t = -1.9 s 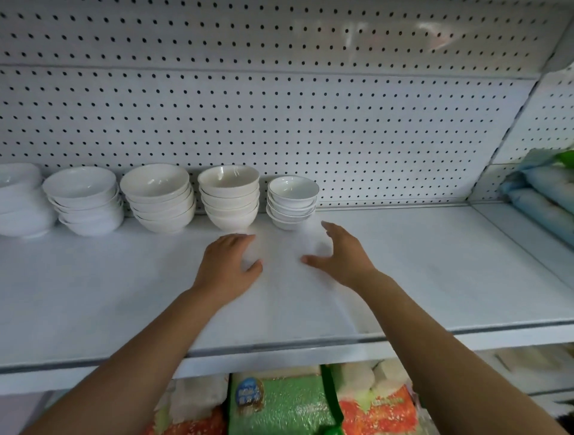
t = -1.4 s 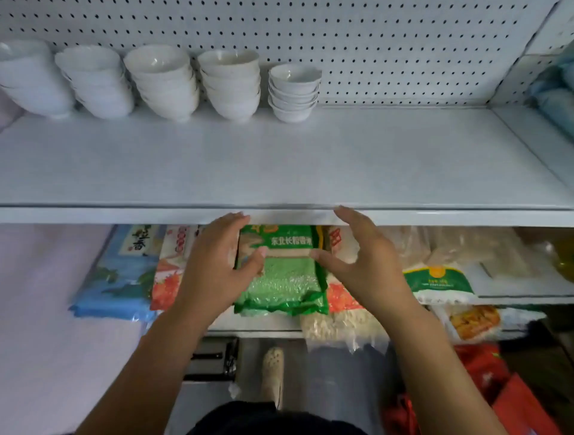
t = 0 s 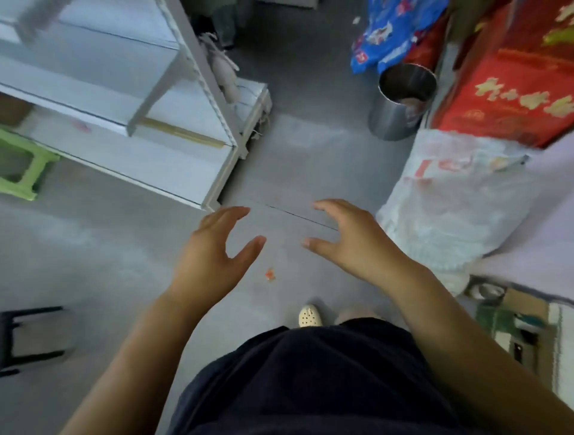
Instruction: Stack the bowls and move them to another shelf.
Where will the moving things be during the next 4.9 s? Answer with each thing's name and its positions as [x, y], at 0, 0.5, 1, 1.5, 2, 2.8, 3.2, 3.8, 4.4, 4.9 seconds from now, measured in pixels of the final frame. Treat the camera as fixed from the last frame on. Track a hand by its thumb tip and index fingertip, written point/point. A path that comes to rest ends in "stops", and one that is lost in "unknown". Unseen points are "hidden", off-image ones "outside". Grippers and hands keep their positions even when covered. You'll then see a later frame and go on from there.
left hand: [262, 238]/[250, 210] [71, 210]/[43, 199] outside outside outside outside outside outside outside outside
right hand: [304, 239]/[312, 202] [94, 193]/[86, 166] outside outside outside outside outside outside outside outside

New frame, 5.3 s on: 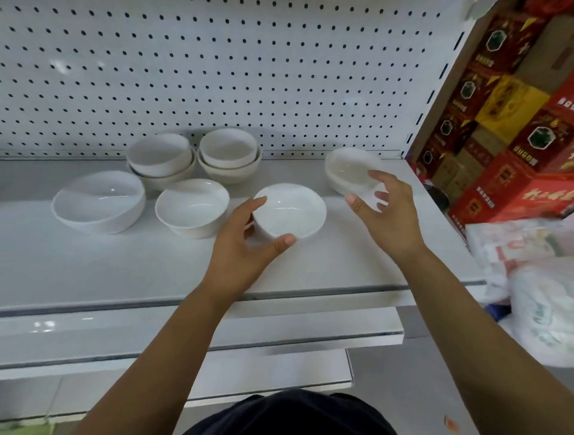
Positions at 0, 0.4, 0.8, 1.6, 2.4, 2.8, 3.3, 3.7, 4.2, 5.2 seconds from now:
wide white bowl: [290, 213] [288, 214] [284, 215] [280, 239] [258, 243] [264, 242] [262, 248] [272, 248] stops
wide off-white bowl: [353, 170] [352, 169] [318, 155] [288, 206] [261, 213] [264, 212] [267, 216] [271, 237] [271, 239] [275, 240]
wide white bowl: [99, 202] [99, 202] [99, 202] [99, 202] [101, 200] [96, 196] [233, 180] [269, 200] stops
left hand: [292, 239]/[268, 200] [290, 240]/[261, 200] [267, 229]/[255, 203] [260, 220]/[258, 206] [135, 216]/[103, 207] [126, 212]/[110, 218] [243, 216]/[222, 211] [276, 228]/[257, 218] [278, 232]/[235, 203] [194, 190]/[180, 188]
right hand: [348, 195]/[368, 171] [344, 186]/[354, 182] [327, 178]/[332, 164] [305, 233]/[302, 187] [264, 254]/[281, 185] [272, 254]/[283, 184] [276, 243]/[288, 179] [301, 218]/[282, 189] [303, 218]/[285, 189] [230, 167]/[233, 163]

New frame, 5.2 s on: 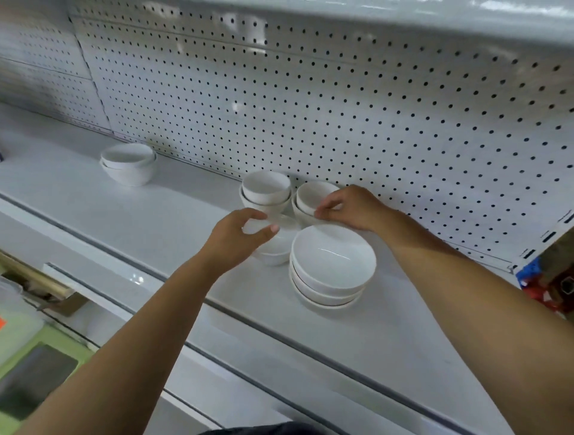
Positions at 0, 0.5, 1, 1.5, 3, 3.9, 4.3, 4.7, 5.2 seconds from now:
small shallow white bowl: [276, 241] [266, 237] [206, 220] [178, 204] stops
wide white bowl: [333, 260] [333, 260] [333, 260] [333, 260] [329, 259] [333, 259] [331, 259] [320, 281] [316, 280]
small deep white bowl: [316, 197] [315, 199] [273, 186] [216, 218] [226, 223] stops
cream bowl: [305, 217] [305, 217] [305, 217] [305, 217] [311, 206] [330, 207] [338, 189] [342, 239] [339, 246]
left hand: [276, 224]/[267, 218] [259, 230]/[250, 218] [210, 224]/[189, 205] [186, 216]/[160, 193] [306, 270]/[307, 229] [306, 263]/[314, 240] [303, 263]/[312, 236] [302, 264]/[314, 240] [298, 258]/[314, 236]
right hand: [314, 216]/[318, 213] [323, 204]/[325, 199] [291, 191]/[289, 183] [225, 218]/[227, 220] [311, 210]/[323, 200] [338, 214]/[343, 213] [360, 203]/[364, 207] [357, 268]/[362, 261] [348, 281]/[359, 252]

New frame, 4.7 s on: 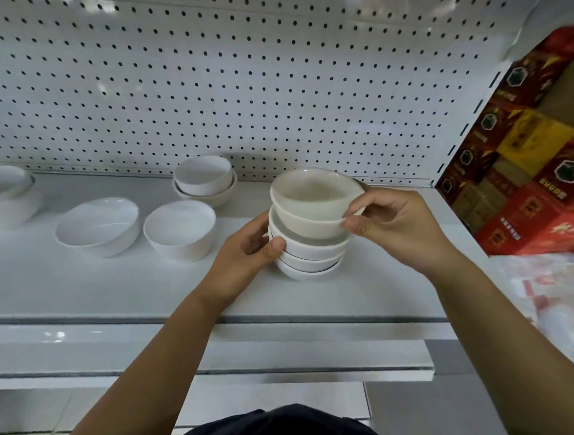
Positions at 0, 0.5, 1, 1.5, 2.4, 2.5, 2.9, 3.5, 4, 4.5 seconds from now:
wide white bowl: [307, 273] [307, 273] [299, 273] [346, 275] outside outside hidden hidden hidden outside
wide off-white bowl: [309, 264] [308, 262] [305, 263] [352, 268] outside outside hidden hidden hidden outside
wide white bowl: [309, 249] [305, 251] [306, 251] [370, 257] outside outside hidden hidden hidden hidden
cream bowl: [316, 202] [314, 210] [313, 211] [375, 213] outside outside hidden hidden hidden hidden
left hand: [286, 241]/[286, 213] [284, 236]/[284, 208] [287, 217]/[286, 180] [354, 221]/[348, 176] unknown
right hand: [347, 224]/[347, 216] [341, 239]/[338, 208] [307, 279]/[336, 220] [365, 285]/[396, 225] outside unknown

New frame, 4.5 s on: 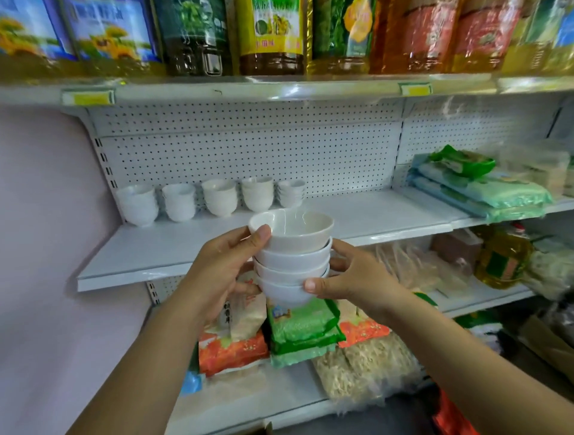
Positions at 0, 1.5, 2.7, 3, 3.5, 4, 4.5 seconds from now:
wide white bowl: [291, 294] [330, 211] [322, 200] [321, 200] [321, 200] hidden hidden
wide off-white bowl: [291, 276] [330, 208] [323, 196] [319, 195] [319, 195] hidden hidden
wide white bowl: [292, 260] [331, 203] [322, 191] [318, 190] [318, 190] hidden hidden
cream bowl: [291, 230] [327, 199] [319, 185] [315, 183] [315, 183] hidden hidden
left hand: [267, 230]/[269, 233] [322, 185]/[321, 184] [311, 218]/[305, 218] [297, 223]/[291, 214] [232, 300]/[211, 294] outside unknown
right hand: [306, 291]/[307, 242] [336, 209]/[337, 191] [324, 197]/[333, 190] [325, 207]/[329, 199] [258, 268]/[248, 251] outside unknown

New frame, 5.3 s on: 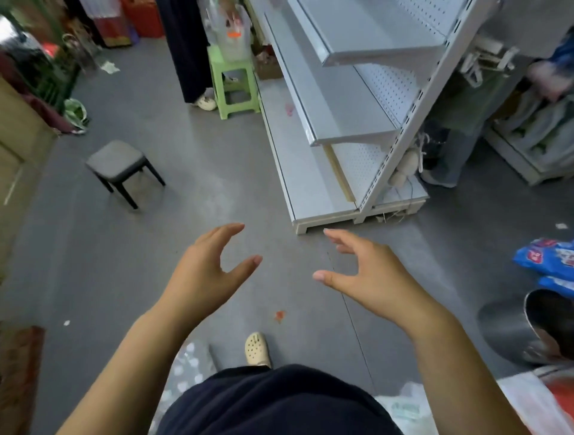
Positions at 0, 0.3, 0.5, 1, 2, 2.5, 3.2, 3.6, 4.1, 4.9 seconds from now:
left hand: [261, 257]/[243, 222] [222, 172]/[211, 147] [217, 161]/[206, 139] [206, 47]/[193, 28] outside outside outside outside outside outside
right hand: [315, 274]/[323, 227] [263, 187]/[272, 155] [253, 167]/[260, 140] [232, 61]/[235, 39] outside outside outside outside outside outside

